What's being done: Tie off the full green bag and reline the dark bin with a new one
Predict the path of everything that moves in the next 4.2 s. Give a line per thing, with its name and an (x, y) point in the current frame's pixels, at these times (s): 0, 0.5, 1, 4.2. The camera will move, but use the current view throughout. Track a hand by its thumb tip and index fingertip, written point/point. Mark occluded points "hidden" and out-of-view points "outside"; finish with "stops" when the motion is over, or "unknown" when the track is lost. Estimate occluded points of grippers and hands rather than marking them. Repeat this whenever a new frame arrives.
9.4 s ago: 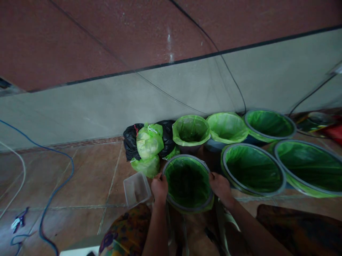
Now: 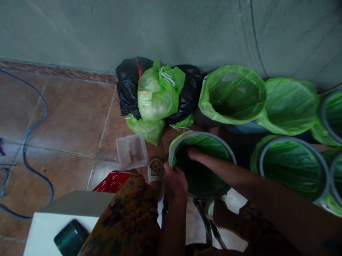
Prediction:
left hand: (173, 169)/(172, 164) (173, 168)/(173, 164) (172, 167)/(172, 163) (171, 176)/(163, 170)

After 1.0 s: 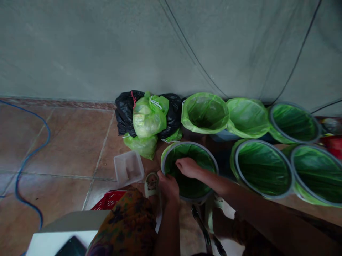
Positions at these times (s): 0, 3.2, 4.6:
green bin liner: (189, 169) (189, 168) (190, 179)
gray plastic bin ring: (190, 171) (189, 168) (190, 179)
dark round bin: (190, 173) (188, 172) (191, 182)
left hand: (166, 176)/(166, 172) (164, 183)/(157, 179) (165, 171)/(165, 172)

